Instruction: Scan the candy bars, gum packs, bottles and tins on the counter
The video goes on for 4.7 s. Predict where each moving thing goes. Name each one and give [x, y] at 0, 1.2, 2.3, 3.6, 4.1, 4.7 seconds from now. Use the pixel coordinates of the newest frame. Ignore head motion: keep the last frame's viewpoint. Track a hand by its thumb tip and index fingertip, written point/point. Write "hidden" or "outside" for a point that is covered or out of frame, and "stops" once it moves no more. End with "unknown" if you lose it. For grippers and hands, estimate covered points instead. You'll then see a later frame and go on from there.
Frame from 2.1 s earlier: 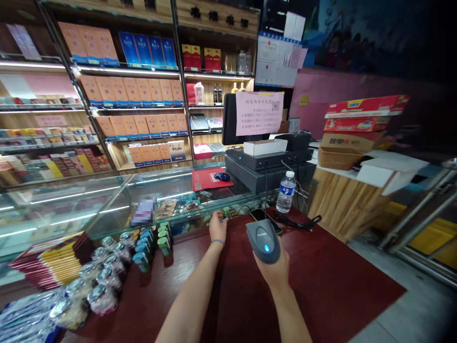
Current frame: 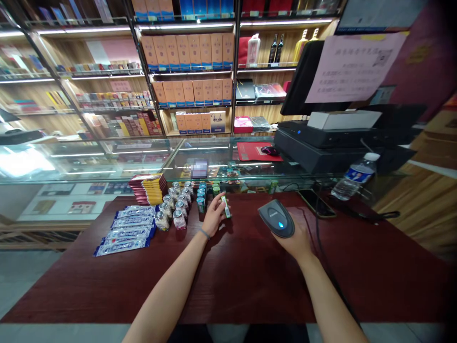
gray handheld barcode scanner: [276, 218] [265, 222] [316, 213] [289, 214] [269, 222] [270, 224]
green gum pack: [226, 207] [225, 204] [274, 189] stops
left hand: [225, 203]/[224, 193] [224, 201]/[223, 191] [275, 193]/[272, 189] [229, 200]/[225, 196] [222, 201]/[215, 188] [220, 200]/[218, 189]
right hand: [273, 225]/[276, 216] [268, 233]/[267, 216] [308, 216]/[325, 208] [282, 220]/[290, 212] [267, 228]/[269, 223] [268, 229]/[269, 224]

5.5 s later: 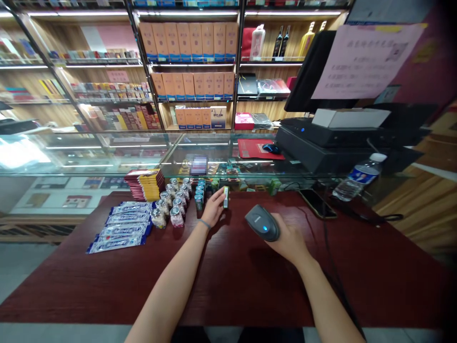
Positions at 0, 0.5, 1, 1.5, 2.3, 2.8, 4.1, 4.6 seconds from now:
gray handheld barcode scanner: [263, 223] [257, 234] [266, 223] [310, 211] [323, 217] [318, 214] [296, 213] [274, 220]
green gum pack: [226, 197] [223, 196] [227, 197] [264, 194] [276, 191] stops
green gum pack: [217, 185] [217, 185] [217, 185] [217, 185] [217, 185] [217, 185] [220, 189] [221, 205]
left hand: [226, 195]/[225, 188] [223, 194]/[222, 186] [227, 195]/[224, 189] [269, 200]/[264, 197] [279, 192]/[275, 190] [278, 195]/[269, 185] [223, 192]/[221, 185] [222, 199]/[221, 192]
right hand: [267, 233]/[267, 218] [262, 243]/[260, 230] [269, 230]/[269, 215] [300, 217]/[315, 209] [311, 218]/[335, 207] [307, 216]/[324, 210] [290, 216]/[299, 213] [275, 226]/[278, 215]

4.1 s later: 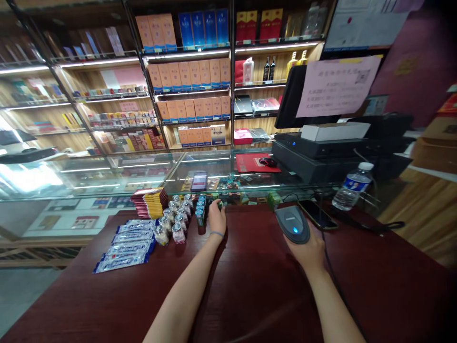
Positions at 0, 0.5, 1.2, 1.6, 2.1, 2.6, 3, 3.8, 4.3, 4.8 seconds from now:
gray handheld barcode scanner: [293, 224] [272, 232] [251, 250] [252, 248] [292, 221] [332, 219] [336, 221] [336, 221] [330, 222] [286, 221]
green gum pack: [220, 204] [221, 219] [217, 217] [217, 218] [219, 216] [260, 211] [276, 208] stops
left hand: [222, 207]/[221, 200] [221, 214]/[220, 206] [216, 212]/[217, 204] [217, 211]/[217, 203] [218, 211]/[216, 201] [264, 213]/[257, 208] [281, 211]/[276, 208] [279, 210]/[274, 205] [246, 209]/[241, 202] [220, 209]/[213, 201]
right hand: [287, 227]/[295, 224] [273, 239]/[275, 227] [258, 260]/[253, 248] [258, 257]/[251, 241] [289, 231]/[294, 222] [324, 227]/[336, 220] [326, 225]/[341, 222] [325, 226]/[339, 220] [318, 226]/[332, 223] [281, 226]/[289, 223]

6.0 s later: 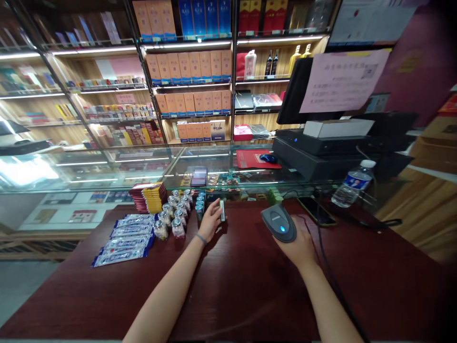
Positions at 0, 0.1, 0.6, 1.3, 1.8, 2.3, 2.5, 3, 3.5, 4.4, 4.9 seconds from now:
gray handheld barcode scanner: [279, 223] [273, 225] [253, 243] [279, 222] [313, 218] [338, 223] [349, 225] [348, 224] [313, 222] [264, 235] [249, 246]
green gum pack: [222, 211] [221, 210] [220, 210] [227, 212] [269, 212] [281, 207] stops
blue gum pack: [200, 212] [200, 212] [200, 212] [200, 212] [200, 212] [200, 212] [200, 212] [200, 212] [200, 212] [200, 215] [209, 220]
left hand: [223, 208]/[220, 199] [221, 209]/[219, 199] [220, 207]/[218, 198] [231, 214]/[225, 210] [272, 217]/[266, 213] [283, 212]/[277, 208] [282, 210]/[277, 207] [283, 214]/[274, 203] [228, 217]/[226, 210] [203, 216]/[201, 207] [209, 214]/[208, 208]
right hand: [276, 230]/[281, 220] [272, 235]/[274, 221] [260, 252]/[256, 239] [279, 230]/[282, 219] [304, 223]/[318, 216] [321, 223]/[337, 221] [326, 224]/[343, 222] [326, 224]/[342, 222] [298, 223]/[313, 219] [263, 239]/[264, 230] [257, 252]/[249, 237]

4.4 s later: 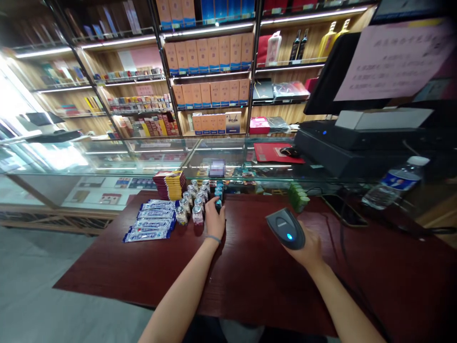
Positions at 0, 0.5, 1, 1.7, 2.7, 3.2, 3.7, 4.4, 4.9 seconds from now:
gray handheld barcode scanner: [286, 229] [269, 239] [263, 247] [307, 222] [338, 227] [355, 229] [325, 227] [288, 225] [286, 226]
blue gum pack: [218, 205] [228, 210] [227, 210] [232, 209] [283, 187] stops
left hand: [222, 206]/[219, 197] [228, 205]/[226, 198] [226, 204]/[225, 198] [230, 202]/[230, 194] [282, 191]/[281, 186] [283, 189]/[281, 187] [273, 195]/[269, 188] [226, 204]/[218, 189] [222, 202]/[221, 194]
right hand: [285, 233]/[287, 224] [278, 245]/[270, 230] [273, 254]/[264, 241] [300, 227]/[306, 218] unknown

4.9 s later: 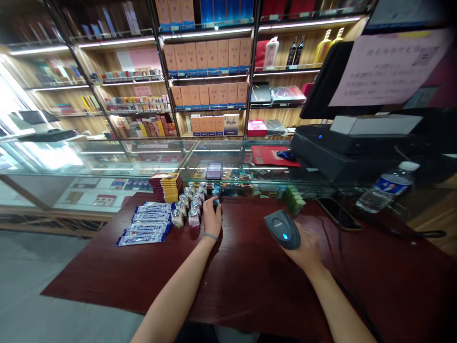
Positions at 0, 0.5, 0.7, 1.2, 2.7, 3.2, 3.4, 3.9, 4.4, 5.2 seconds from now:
gray handheld barcode scanner: [283, 230] [262, 244] [259, 247] [273, 235] [343, 229] [341, 228] [335, 226] [296, 227] [282, 231] [263, 244]
blue gum pack: [216, 202] [226, 208] [226, 208] [228, 209] [283, 194] stops
blue gum pack: [216, 192] [216, 192] [216, 192] [216, 192] [216, 192] [216, 192] [216, 192] [216, 192] [217, 198] [225, 206]
left hand: [219, 206]/[218, 197] [225, 205]/[222, 195] [225, 204]/[223, 197] [229, 208]/[226, 201] [282, 198]/[279, 195] [281, 199]/[278, 194] [279, 200]/[274, 192] [224, 200]/[218, 190] [221, 202]/[218, 191] [226, 201]/[224, 195]
right hand: [283, 236]/[285, 225] [274, 252]/[265, 236] [269, 256]/[263, 242] [281, 244]/[276, 230] [320, 228]/[334, 225] [320, 227]/[329, 223] [318, 226]/[332, 223] [292, 231]/[298, 224] [283, 236]/[284, 226] [274, 252]/[266, 233]

